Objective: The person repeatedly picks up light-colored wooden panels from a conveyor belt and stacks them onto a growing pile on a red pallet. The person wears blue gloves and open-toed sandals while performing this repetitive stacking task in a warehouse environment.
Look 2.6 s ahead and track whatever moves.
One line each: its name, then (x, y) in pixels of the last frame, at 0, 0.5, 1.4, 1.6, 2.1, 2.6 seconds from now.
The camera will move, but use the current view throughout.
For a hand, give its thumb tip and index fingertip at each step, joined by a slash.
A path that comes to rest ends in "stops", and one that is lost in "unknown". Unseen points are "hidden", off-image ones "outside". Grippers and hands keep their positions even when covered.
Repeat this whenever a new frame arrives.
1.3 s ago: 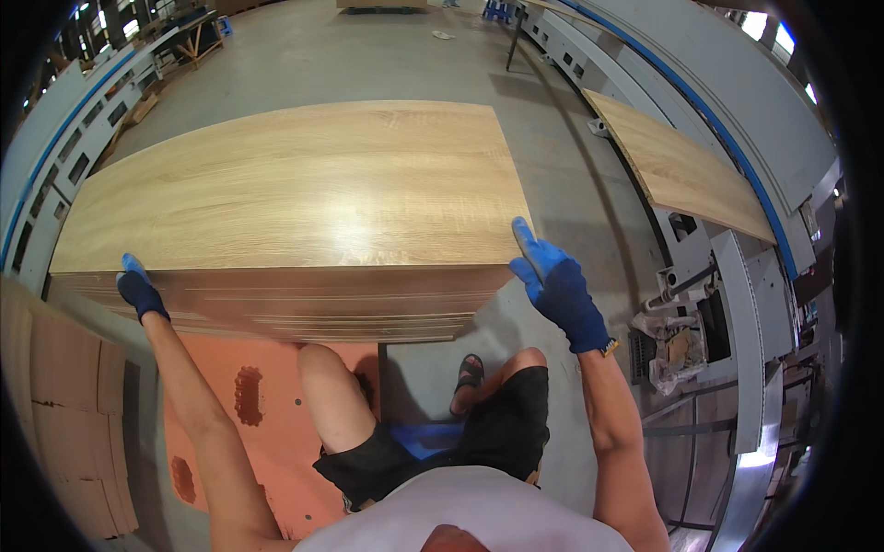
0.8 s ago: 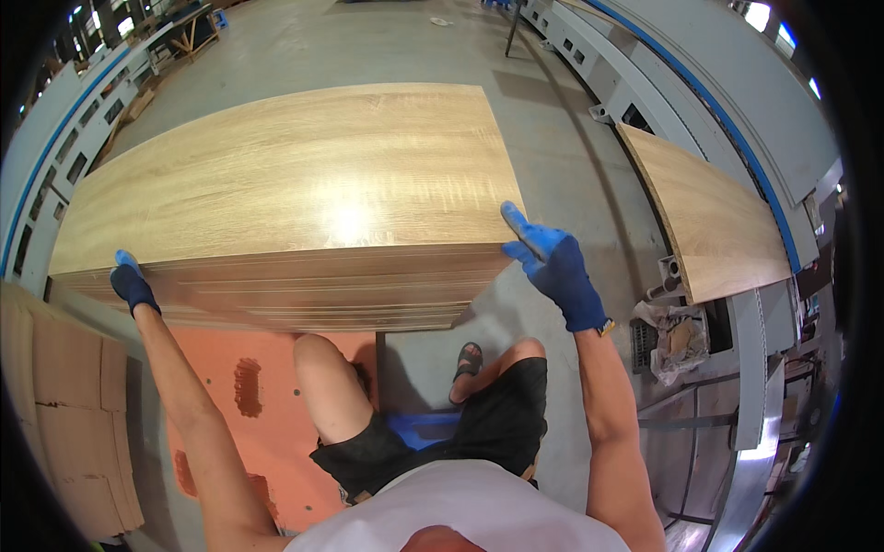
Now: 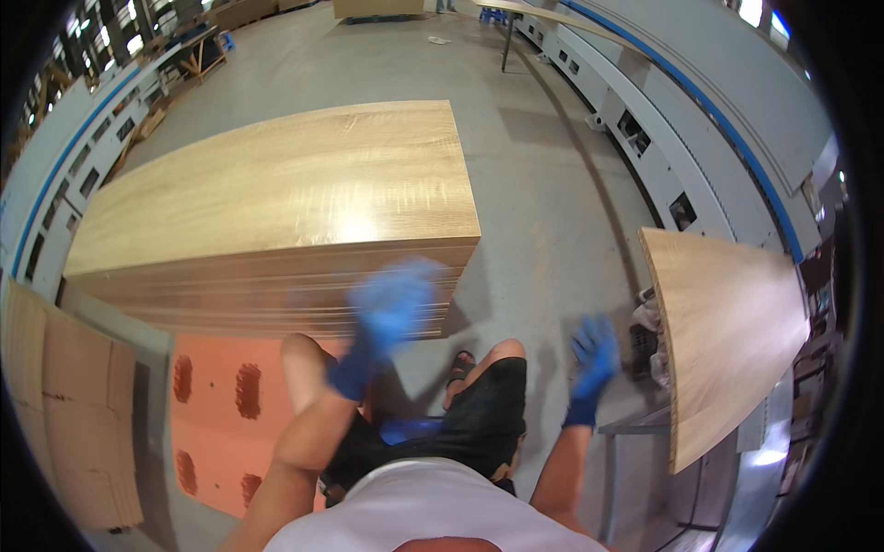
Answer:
light oak wooden panel: (721, 320) (733, 326) (299, 268) (290, 232) (213, 216) (222, 197)
left hand: (412, 298)/(419, 280) (692, 436)/(694, 426) (109, 321)/(117, 310) (146, 300)/(148, 295) (147, 262)/(138, 285) (149, 242)/(138, 267)
right hand: (616, 343)/(610, 322) (734, 428)/(736, 411) (560, 334)/(546, 321) (386, 360)/(370, 342) (509, 269)/(518, 234) (493, 241)/(483, 203)

